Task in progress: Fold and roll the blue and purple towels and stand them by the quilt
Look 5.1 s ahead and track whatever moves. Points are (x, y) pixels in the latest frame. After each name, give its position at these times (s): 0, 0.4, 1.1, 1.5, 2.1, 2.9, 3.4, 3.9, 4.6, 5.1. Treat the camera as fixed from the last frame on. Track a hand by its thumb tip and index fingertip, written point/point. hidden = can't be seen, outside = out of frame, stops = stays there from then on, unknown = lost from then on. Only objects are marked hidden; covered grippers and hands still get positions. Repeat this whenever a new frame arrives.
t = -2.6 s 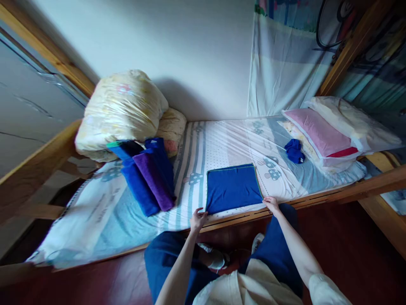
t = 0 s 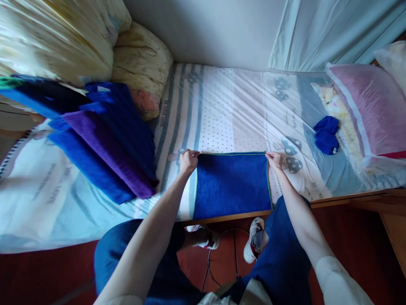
blue towel with green trim: (232, 185) (233, 184) (234, 183) (232, 178) (230, 174) (229, 173) (229, 172) (231, 172) (233, 174) (234, 182)
left hand: (197, 153)/(199, 152) (198, 153)/(200, 153) (204, 155)/(202, 154) (197, 150)/(195, 149) (227, 166)/(225, 155) (219, 161)/(215, 150) (209, 185)/(205, 172) (211, 202)/(209, 188) (196, 203)/(194, 204) (194, 214)/(196, 210)
right hand: (265, 154)/(265, 154) (264, 152)/(263, 152) (257, 155)/(262, 154) (260, 147)/(264, 147) (229, 168)/(229, 157) (245, 163)/(248, 151) (248, 179)/(251, 167) (251, 192)/(253, 179) (270, 194)/(270, 192) unknown

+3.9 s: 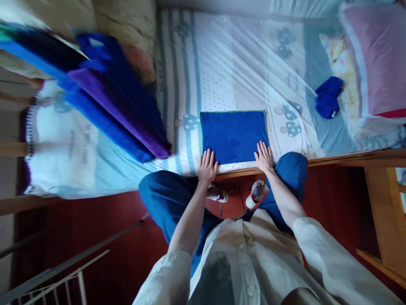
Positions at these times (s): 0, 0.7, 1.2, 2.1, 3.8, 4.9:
blue towel with green trim: (234, 136) (237, 138) (237, 145) (236, 141) stops
left hand: (219, 161)/(216, 151) (206, 162)/(205, 163) (206, 171)/(207, 168) (205, 158)/(205, 158) (203, 161)/(203, 163) (212, 167)/(218, 158)
right hand: (254, 153)/(255, 143) (270, 155)/(270, 154) unknown

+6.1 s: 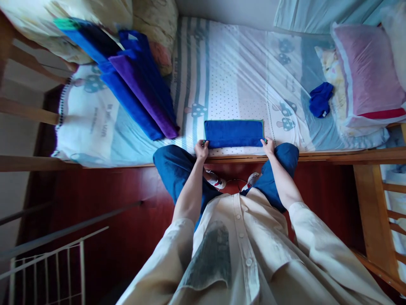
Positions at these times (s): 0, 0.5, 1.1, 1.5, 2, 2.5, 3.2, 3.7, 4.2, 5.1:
blue towel with green trim: (234, 134) (234, 137) (234, 136) (234, 136) (234, 136) (235, 141) (234, 141) stops
left hand: (206, 140)/(206, 142) (205, 142)/(204, 144) (215, 145)/(214, 141) (213, 149)/(218, 141) (212, 150)/(220, 143) (209, 152)/(216, 146) (206, 142)/(207, 142) (205, 144)/(206, 144) (216, 151)/(218, 142) (206, 145)/(208, 140)
right hand: (260, 139)/(262, 140) (261, 142)/(262, 146) (259, 144)/(257, 140) (258, 149)/(254, 142) (260, 147)/(254, 142) (262, 149)/(257, 145) (261, 142)/(262, 143) (261, 143)/(262, 146) (256, 150)/(254, 143) (259, 145)/(259, 141)

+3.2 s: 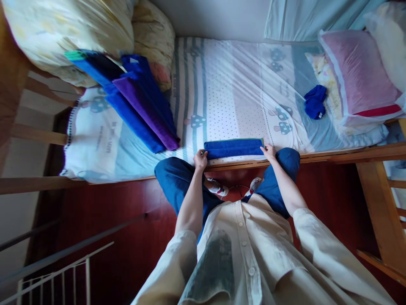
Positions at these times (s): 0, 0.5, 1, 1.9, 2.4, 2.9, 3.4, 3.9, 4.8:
blue towel with green trim: (233, 148) (233, 150) (233, 150) (234, 151) (233, 148) (233, 149) (233, 147) (230, 143) (177, 123)
left hand: (206, 151)/(206, 151) (205, 153)/(206, 153) (216, 159)/(217, 151) (206, 154)/(207, 149) (205, 147)/(204, 148) (202, 152)/(200, 151) (208, 149)/(209, 153) (208, 142)/(205, 142) (189, 147)/(177, 135)
right hand: (260, 147)/(261, 148) (260, 148)/(261, 151) (255, 155)/(253, 149) (258, 150)/(258, 146) (258, 147)/(260, 149) (259, 146)/(261, 142) (252, 159)/(249, 147) (247, 152)/(247, 142) (156, 123)/(169, 118)

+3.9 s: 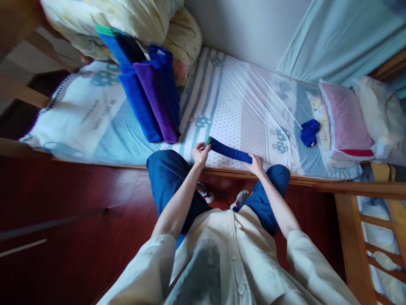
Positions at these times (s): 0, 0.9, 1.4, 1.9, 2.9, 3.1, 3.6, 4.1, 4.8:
blue towel with green trim: (230, 151) (186, 120) (134, 96) (136, 100) (130, 101) (143, 113) stops
left hand: (210, 144)/(207, 144) (193, 145)/(182, 131) (159, 134)/(143, 127) (160, 135)/(149, 130) (159, 133)/(132, 125) (198, 144)/(199, 134) (239, 172)/(245, 159) (234, 170)/(242, 160) (236, 169)/(243, 158)
right hand: (244, 163)/(246, 153) (171, 115)/(183, 114) unknown

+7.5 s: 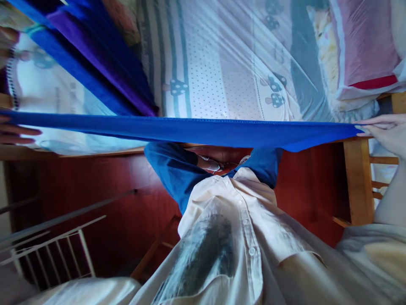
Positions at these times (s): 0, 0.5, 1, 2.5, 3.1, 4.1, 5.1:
plain blue towel: (197, 130) (218, 85) (219, 59) (228, 98) (225, 97) (222, 95) (231, 91)
right hand: (357, 123)/(355, 121) (335, 62)/(337, 67) (313, 80)/(308, 74) (246, 111)/(243, 103) (225, 109)/(220, 104) (276, 104)/(279, 99) (232, 114)/(235, 105)

